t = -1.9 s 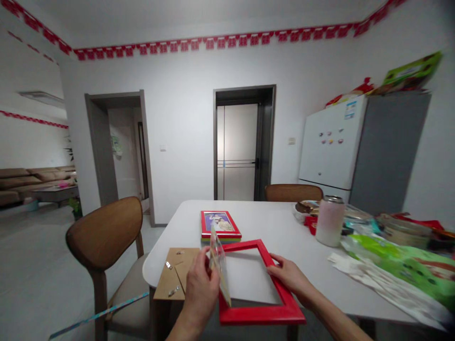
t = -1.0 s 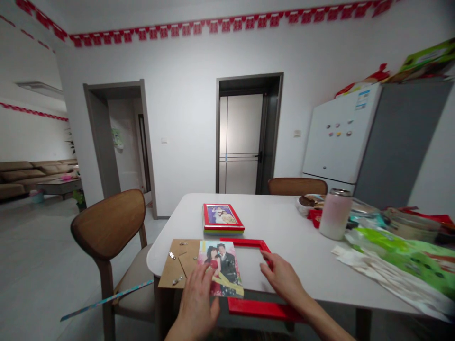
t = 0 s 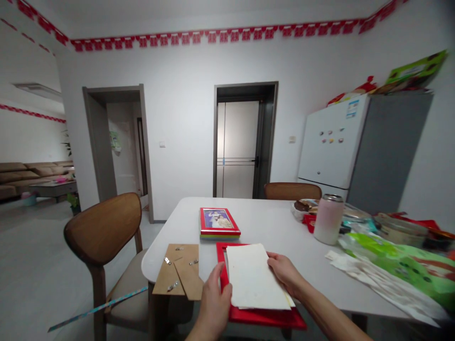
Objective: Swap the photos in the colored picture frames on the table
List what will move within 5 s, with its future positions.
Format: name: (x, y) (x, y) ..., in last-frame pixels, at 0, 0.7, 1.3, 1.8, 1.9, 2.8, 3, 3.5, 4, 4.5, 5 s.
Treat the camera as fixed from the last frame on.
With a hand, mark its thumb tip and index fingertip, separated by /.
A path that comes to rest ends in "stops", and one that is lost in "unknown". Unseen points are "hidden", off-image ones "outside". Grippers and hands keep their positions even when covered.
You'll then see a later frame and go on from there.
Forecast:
red picture frame: (253, 279) (249, 277) (247, 277) (247, 277) (247, 277) (242, 276) (242, 276) (243, 276) (242, 278) stops
photo of couple in red dress and dark suit: (255, 276) (246, 273) (242, 265) (242, 265) hidden hidden hidden hidden hidden hidden hidden
brown backing board with clips: (178, 270) (178, 270) (181, 269) (217, 267) (241, 272) (241, 274) (241, 274) (241, 273) (237, 271) stops
left hand: (228, 285)/(223, 262) (241, 322)/(241, 288) (167, 301)/(174, 271) (212, 294)/(214, 273) (235, 299)/(237, 281) (245, 323)/(237, 289) (245, 320)/(236, 285) (242, 321)/(237, 292) (243, 322)/(237, 287) (243, 326)/(237, 298) (241, 332)/(234, 289)
right hand: (264, 263)/(252, 253) (258, 260)/(256, 262) (200, 285)/(199, 272) (238, 284)/(231, 268) (261, 290)/(252, 276) (256, 274)/(251, 268) (255, 270)/(252, 276) (246, 299)/(239, 299) (234, 276)/(226, 273) (227, 272)/(218, 271) (231, 251)/(230, 255)

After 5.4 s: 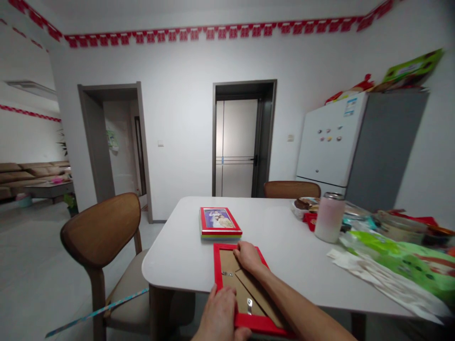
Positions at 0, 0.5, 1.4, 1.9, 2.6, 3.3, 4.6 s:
red picture frame: (247, 286) (258, 257) (297, 261) stops
brown backing board with clips: (243, 284) (272, 260) hidden hidden hidden hidden hidden
red picture frame: (219, 220) (219, 220) (219, 220) (219, 223) (240, 273) (238, 282) (233, 281)
brown backing board with clips: hidden hidden hidden hidden (239, 270) (237, 280) (232, 280)
left hand: (250, 340)/(240, 293) (271, 292)/(263, 263) (274, 279)/(273, 263) unknown
right hand: (234, 249)/(234, 250) (282, 270)/(268, 266) (312, 257)/(308, 255) (222, 240)/(217, 231) (258, 261)/(247, 251) (255, 272)/(249, 270) (224, 254)/(225, 257)

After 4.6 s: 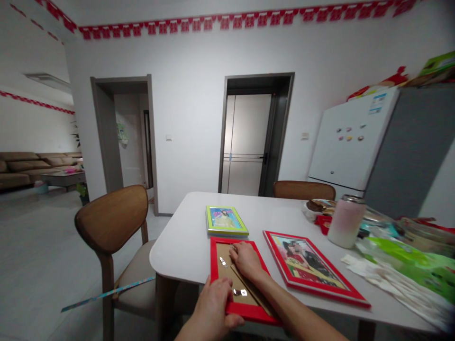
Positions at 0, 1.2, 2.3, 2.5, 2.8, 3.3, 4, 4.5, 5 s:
red picture frame: (240, 277) (248, 280) (250, 265) (251, 269) stops
purple wedding photo with cream backing sheet: hidden (247, 289) (236, 242) (216, 253) (213, 262) (214, 263) (239, 255) (247, 264) hidden
brown backing board with clips: (239, 275) (224, 256) (185, 264) (185, 264) (185, 264) (185, 264) (185, 264) (185, 264) (189, 262)
left hand: (242, 326)/(235, 285) (204, 257)/(201, 247) (242, 260)/(248, 241) (203, 257)/(202, 239) (190, 277)/(190, 264) (210, 289)/(212, 264) (224, 254)/(221, 243) (230, 289)/(230, 266) (196, 300)/(201, 264)
right hand: (230, 249)/(231, 252) (245, 255)/(241, 245) (263, 255)/(263, 238) (271, 261)/(265, 252) (268, 268)/(266, 267) (229, 261)/(226, 253) (249, 253)/(239, 246) (256, 254)/(247, 251) unknown

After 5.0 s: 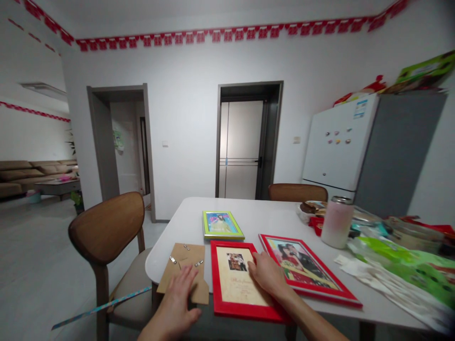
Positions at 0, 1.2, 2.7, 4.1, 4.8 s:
red picture frame: (243, 277) (240, 273) (240, 273) (241, 286) (289, 251)
brown backing board with clips: (184, 270) (242, 272) (239, 272) (236, 284) hidden
left hand: (193, 309)/(198, 271) (243, 308)/(241, 291) (243, 313)/(235, 286) outside/(237, 296) (273, 260)/(257, 244)

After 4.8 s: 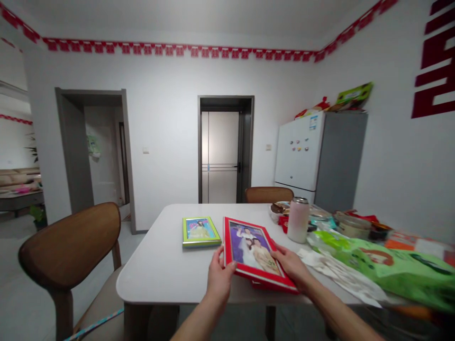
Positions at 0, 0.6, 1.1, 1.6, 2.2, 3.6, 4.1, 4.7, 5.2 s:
red picture frame: (254, 251) (264, 258) (268, 261) stops
purple wedding photo with cream backing sheet: (253, 249) (263, 257) (267, 259) stops
lime green picture frame: (200, 231) (200, 231) (201, 236) (203, 241) (208, 275) (204, 283) (203, 283) (204, 284) (205, 287)
tan backing board with stand: hidden hidden hidden (180, 255) (205, 272) (199, 280) stops
left hand: (240, 261)/(228, 247) (234, 271)/(227, 257) (191, 261)/(190, 261) (194, 276)/(195, 282) (201, 324)/(214, 290) (198, 330)/(197, 301) (198, 330)/(199, 305) (201, 333)/(201, 304) (204, 340)/(202, 300)
right hand: (268, 251)/(263, 245) (263, 249)/(260, 243) (199, 252)/(194, 246) (204, 256)/(204, 245) (232, 277)/(231, 267) (212, 295)/(205, 294) (207, 307)/(199, 311) (190, 274)/(188, 278) (197, 259)/(198, 254)

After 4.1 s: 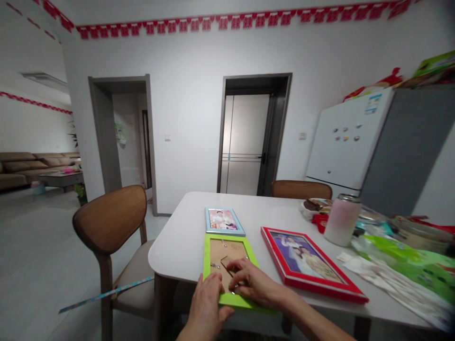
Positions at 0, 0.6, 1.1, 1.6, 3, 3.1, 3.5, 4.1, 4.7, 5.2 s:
lime green picture frame: (233, 269) (234, 269) (235, 273) (235, 266) (242, 265) (240, 260) (241, 260) (241, 271) (246, 272) (246, 272)
blue photo of woman in yellow gown: hidden hidden hidden hidden (233, 257) (236, 251) (216, 249) (203, 260) (211, 256) (255, 255)
tan backing board with stand: (232, 266) (232, 266) (232, 266) (233, 263) (171, 264) stops
left hand: (227, 311)/(228, 288) (230, 313)/(230, 287) (233, 320)/(231, 284) (228, 314)/(229, 282) (238, 283)/(229, 260) (255, 282)/(241, 255) (209, 254)/(211, 242) (190, 271)/(190, 260) (202, 258)/(203, 254) (262, 292)/(264, 268)
right hand: (237, 291)/(229, 293) (217, 258)/(215, 261) (224, 244)/(224, 240) (241, 279)/(236, 268) (257, 256)/(259, 242) (256, 252)/(260, 235) (258, 247)/(260, 232) (261, 268)/(255, 258) (224, 258)/(218, 253) (266, 253)/(255, 244)

